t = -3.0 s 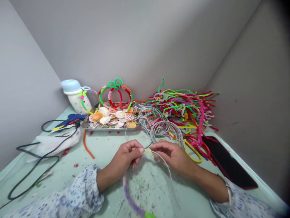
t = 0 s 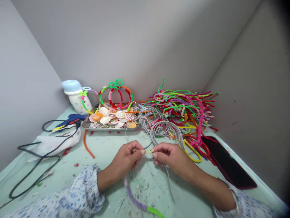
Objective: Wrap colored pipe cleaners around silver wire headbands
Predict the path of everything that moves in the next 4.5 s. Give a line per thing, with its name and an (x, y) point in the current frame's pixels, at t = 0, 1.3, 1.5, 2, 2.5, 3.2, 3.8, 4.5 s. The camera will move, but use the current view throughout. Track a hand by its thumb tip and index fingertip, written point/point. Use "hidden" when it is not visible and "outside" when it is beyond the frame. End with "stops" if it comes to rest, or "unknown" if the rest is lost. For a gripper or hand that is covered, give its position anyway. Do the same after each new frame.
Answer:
wire headband partly wrapped in green, purple and yellow: (147, 152) (149, 158) (149, 158) (149, 159) (148, 153) (148, 155) (149, 157) (146, 147)
left hand: (147, 151)/(143, 155) (148, 155)/(145, 159) (148, 156)/(145, 159) (148, 157)/(146, 160) (147, 152)/(143, 157) (147, 153)/(144, 157) (147, 155)/(144, 159) (142, 143)/(147, 147)
right hand: (152, 154)/(151, 154) (152, 155)/(155, 161) (151, 159)/(155, 163) (156, 162)/(156, 167) (154, 148)/(153, 163) (151, 153)/(154, 162) (156, 161)/(158, 168) (154, 150)/(156, 157)

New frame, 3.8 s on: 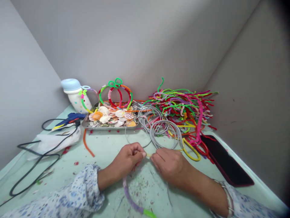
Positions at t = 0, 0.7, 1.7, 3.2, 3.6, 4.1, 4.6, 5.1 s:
wire headband partly wrapped in green, purple and yellow: (148, 156) (145, 146) (147, 140) (143, 146) (140, 143) (143, 136) stops
left hand: (147, 153)/(143, 157) (141, 142)/(146, 146) (132, 148)/(136, 152) (139, 143)/(141, 146) (136, 138)/(139, 142) (135, 135)/(138, 141) (137, 138)/(139, 143) (133, 134)/(139, 140)
right hand: (155, 159)/(157, 166) (154, 149)/(155, 155) (160, 146)/(159, 153) (152, 146)/(148, 154) (151, 148)/(151, 156) (154, 143)/(156, 150) (154, 143)/(155, 152) (157, 141)/(153, 142)

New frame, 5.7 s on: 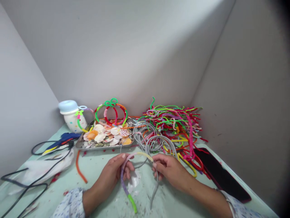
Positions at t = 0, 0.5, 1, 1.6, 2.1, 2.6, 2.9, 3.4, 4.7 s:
wire headband partly wrapped in green, purple and yellow: (139, 153) (142, 147) (141, 147) (142, 149) (141, 148) (141, 148) (142, 149) (144, 149) (144, 150)
left hand: (128, 154)/(133, 159) (129, 162)/(132, 154) (129, 160)/(132, 156) stops
right hand: (153, 164)/(149, 164) (156, 158)/(154, 157) (155, 157)/(154, 157) (174, 117)/(171, 116) (169, 111)/(168, 111) (176, 98)/(175, 100) (170, 103)/(168, 103) (168, 115)/(165, 114) (171, 113)/(175, 119)

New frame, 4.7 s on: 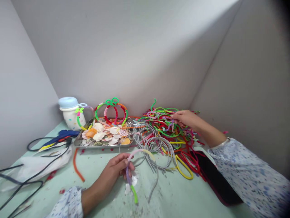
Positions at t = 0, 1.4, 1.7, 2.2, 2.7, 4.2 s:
wire headband partly wrapped in green, purple and yellow: (143, 150) (144, 153) (145, 153) (145, 154) (144, 156) (144, 156)
light purple pipe cleaner: hidden (182, 107) (180, 107) (176, 119) hidden (148, 99)
left hand: (130, 160)/(133, 160) (136, 162)/(137, 161) (137, 164)/(138, 160) (135, 168)/(135, 161) (157, 120)/(158, 117) (134, 94)/(133, 96)
right hand: (171, 115)/(175, 121) (183, 105)/(182, 106) (181, 105)/(181, 106) (175, 117)/(173, 118) (168, 133)/(165, 132) (169, 124)/(168, 115)

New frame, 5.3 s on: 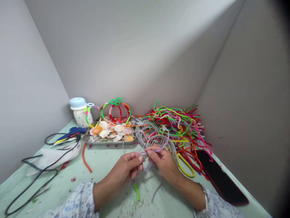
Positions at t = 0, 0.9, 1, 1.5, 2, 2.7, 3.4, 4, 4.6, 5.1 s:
light purple pipe cleaner: (159, 150) (159, 160) (160, 160) (161, 148) (162, 145) (163, 146) (165, 146) (165, 145) (163, 147) (162, 146)
left hand: (144, 156)/(143, 164) (140, 156)/(141, 159) (139, 155)/(141, 158) (143, 161)/(144, 166) (146, 164)/(147, 167) (147, 172)/(149, 175) (147, 176)/(151, 178) (149, 172)/(149, 171) (151, 179)/(150, 179) (152, 182)/(149, 183)
right hand: (148, 151)/(145, 152) (147, 160)/(145, 152) (147, 160)/(144, 152) (157, 143)/(157, 143) (170, 136)/(164, 141) (169, 136)/(164, 141) (170, 137)/(165, 141) (172, 135)/(166, 140) (169, 136)/(164, 140) (168, 137)/(163, 141)

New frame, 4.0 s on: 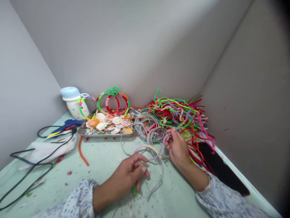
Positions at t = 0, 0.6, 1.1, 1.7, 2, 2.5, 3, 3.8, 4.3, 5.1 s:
light purple pipe cleaner: (165, 137) (164, 140) (162, 139) (164, 139) (164, 136) (194, 155) (170, 184) (174, 176) (176, 158) (177, 152)
left hand: (148, 166)/(148, 165) (150, 173)/(150, 173) (152, 176)/(148, 177) (141, 159)/(139, 167) (139, 157)/(136, 165) (147, 169)/(149, 165) (137, 149)/(140, 156) (135, 144)/(134, 151) (131, 138)/(131, 141) (133, 144)/(143, 145)
right hand: (173, 128)/(167, 132) (171, 129)/(165, 133) (169, 130)/(164, 134) (182, 120)/(177, 122) (186, 115)/(181, 118) (170, 123)/(166, 128) (142, 169)/(141, 179) (147, 162)/(148, 166) (162, 151)/(157, 152) (164, 145)/(164, 150)

